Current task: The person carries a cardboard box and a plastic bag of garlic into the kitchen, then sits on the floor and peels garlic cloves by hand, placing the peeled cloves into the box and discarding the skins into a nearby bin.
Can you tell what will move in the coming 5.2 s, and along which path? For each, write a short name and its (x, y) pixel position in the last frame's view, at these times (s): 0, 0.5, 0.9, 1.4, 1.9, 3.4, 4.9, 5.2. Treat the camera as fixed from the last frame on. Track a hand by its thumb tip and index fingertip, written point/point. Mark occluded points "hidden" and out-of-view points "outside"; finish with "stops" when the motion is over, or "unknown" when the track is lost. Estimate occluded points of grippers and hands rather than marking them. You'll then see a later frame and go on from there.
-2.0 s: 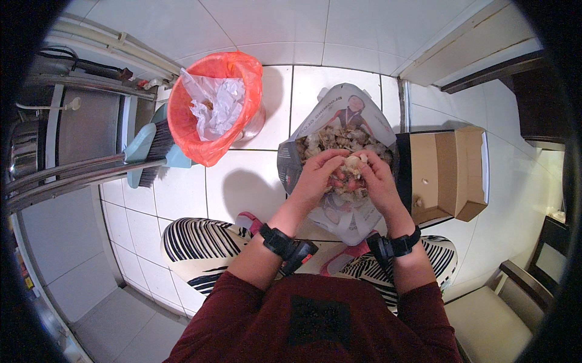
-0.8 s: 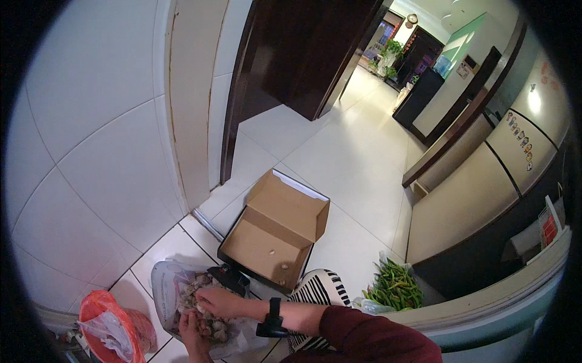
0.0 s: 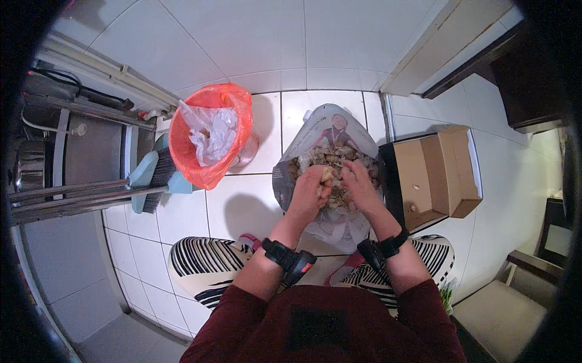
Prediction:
plastic bag of garlic: (331, 162) (331, 162) (331, 162) (331, 162) (333, 176) (321, 175) (323, 168) (323, 168)
garlic bulb: hidden hidden hidden hidden hidden hidden (345, 173) (335, 181)
left hand: (322, 167)/(332, 177) (313, 163)/(323, 156) (312, 165)/(331, 167) (335, 181)/(338, 175) (306, 178)/(294, 162) (307, 182)/(306, 172) (330, 170)/(324, 162) (331, 167)/(334, 172)
right hand: (345, 168)/(339, 165) (367, 161)/(356, 162) (428, 163)/(432, 158) (352, 180)/(347, 176) (369, 164)/(370, 160) (339, 184)/(338, 176) (351, 165)/(343, 164) (339, 172)/(328, 167)

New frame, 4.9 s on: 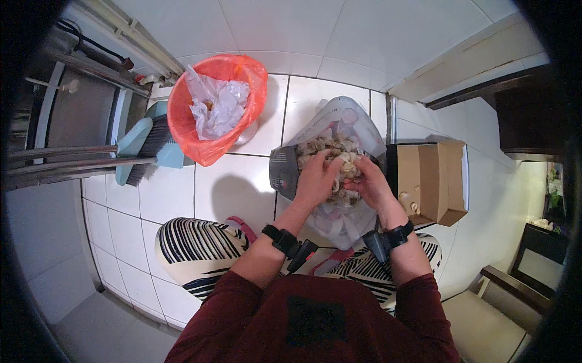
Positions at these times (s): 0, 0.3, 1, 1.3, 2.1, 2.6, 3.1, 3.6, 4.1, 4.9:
garlic bulb: (348, 167) (340, 173) (341, 168) (344, 168) (349, 169) (353, 164) (350, 173) (365, 192) (360, 187) (350, 176)
left hand: (336, 162)/(329, 153) (339, 159)/(338, 164) (327, 158)/(324, 153) (341, 164)/(332, 163) (336, 160)/(338, 165) (331, 157)/(331, 156) (344, 171)/(345, 170) (376, 180)/(382, 176) (397, 198)/(401, 188) (336, 178)/(336, 175)
right hand: (355, 160)/(347, 158) (345, 165)/(334, 158) (356, 160)/(342, 154) (351, 161)/(343, 158) (362, 154)/(347, 153) (351, 163)/(348, 155) (350, 176)/(342, 161) (347, 180)/(348, 170) (348, 193)/(350, 178) (348, 184)/(348, 169)

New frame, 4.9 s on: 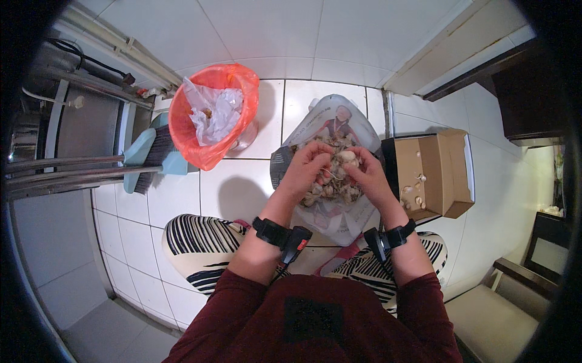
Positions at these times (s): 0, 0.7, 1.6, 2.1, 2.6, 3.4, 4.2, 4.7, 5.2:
garlic bulb: (346, 159) (342, 171) (349, 167) (348, 159) (345, 162) (345, 162) (352, 158) (349, 188) (334, 168)
left hand: (334, 160)/(333, 158) (334, 169)/(331, 167) (342, 164)/(338, 163) (325, 149)/(332, 150) (337, 162)/(338, 159) (341, 159)/(345, 161) (339, 143)/(344, 144) (434, 201)/(431, 186) (338, 174)/(335, 176)
right hand: (345, 166)/(345, 154) (335, 179)/(335, 162) (342, 174)/(339, 160) (344, 165)/(342, 151) (339, 172)/(341, 154) (347, 162)/(345, 150) (355, 155)/(345, 159) (338, 194)/(343, 188) (342, 174)/(340, 171)

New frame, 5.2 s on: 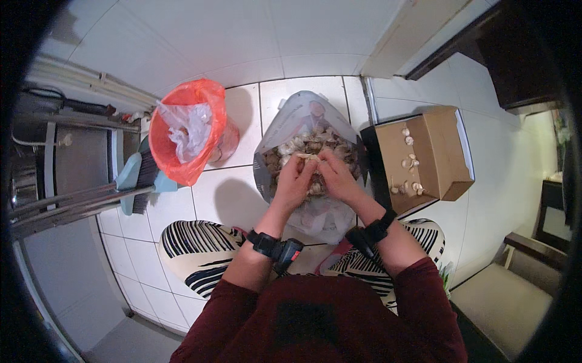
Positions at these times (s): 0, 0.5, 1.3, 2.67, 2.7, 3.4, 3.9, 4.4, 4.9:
garlic bulb: (309, 159) (309, 161) (310, 166) (286, 161) (286, 160) (396, 192) hidden hidden hidden
small garlic bulb: hidden hidden hidden hidden hidden hidden (316, 178) (315, 159) (316, 158)
left hand: (314, 163)/(312, 166) (306, 159)/(310, 158) (313, 163)/(313, 165) (295, 157)/(303, 156) (295, 158)/(302, 157) (397, 170)/(401, 172) (310, 177)/(309, 168) (305, 166)/(306, 156) (306, 157)/(306, 154)
right hand: (317, 163)/(316, 161) (317, 158)/(315, 161) (311, 169)/(312, 168) (314, 196)/(312, 190) (313, 196)/(311, 189) (304, 210)/(302, 197) (313, 182)/(313, 172) (313, 169)/(311, 150) (312, 168)/(311, 149)

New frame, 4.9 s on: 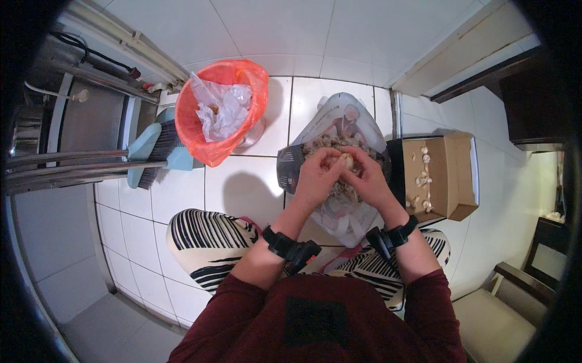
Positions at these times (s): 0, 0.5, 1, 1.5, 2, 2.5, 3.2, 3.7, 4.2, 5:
plastic bag of garlic: (338, 149) (338, 149) (338, 149) (338, 149) (338, 149) (338, 149) (338, 149) (338, 149) (338, 149) (342, 171)
small garlic bulb: (346, 162) (345, 170) (346, 166) (349, 161) (348, 180) (349, 182) (346, 171) (348, 174) (377, 182) hidden
left hand: (337, 158)/(336, 155) (334, 172)/(336, 167) (340, 166)/(340, 166) (344, 161)/(343, 160) (349, 171)/(343, 172) (347, 170)/(345, 180) (334, 156)/(339, 163) (341, 161)/(348, 166) (376, 171)/(384, 168) (300, 175)/(291, 157)
right hand: (341, 171)/(343, 152) (342, 178)/(340, 161) (344, 175)/(341, 153) (351, 166)/(349, 160) (351, 176)/(354, 168) (352, 178)/(351, 173) (353, 168)/(352, 160) (357, 154)/(354, 160) (349, 189)/(349, 172) (349, 165)/(349, 162)

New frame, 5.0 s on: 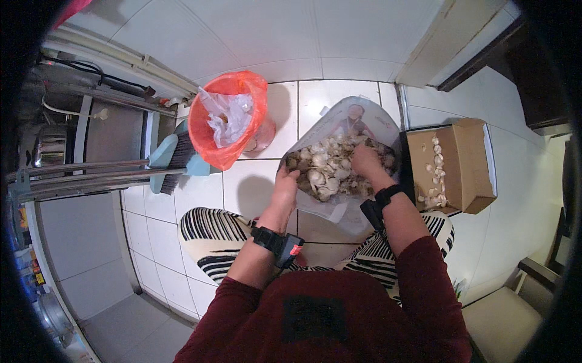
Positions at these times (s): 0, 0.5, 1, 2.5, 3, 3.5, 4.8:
plastic bag of garlic: (340, 165) (347, 153) (350, 166) (347, 155) (352, 151) stops
left hand: (301, 171)/(294, 155) (305, 165)/(299, 150) (313, 158)/(305, 144) (294, 181)/(293, 150) (303, 178)/(299, 145) (350, 154)/(346, 132) (362, 151)/(362, 147)
right hand: (353, 160)/(354, 157) (354, 166)/(348, 161) (345, 177)/(343, 172) (344, 170)/(344, 165) (337, 173)/(333, 160) (350, 159)/(357, 126) (356, 163)/(355, 142)

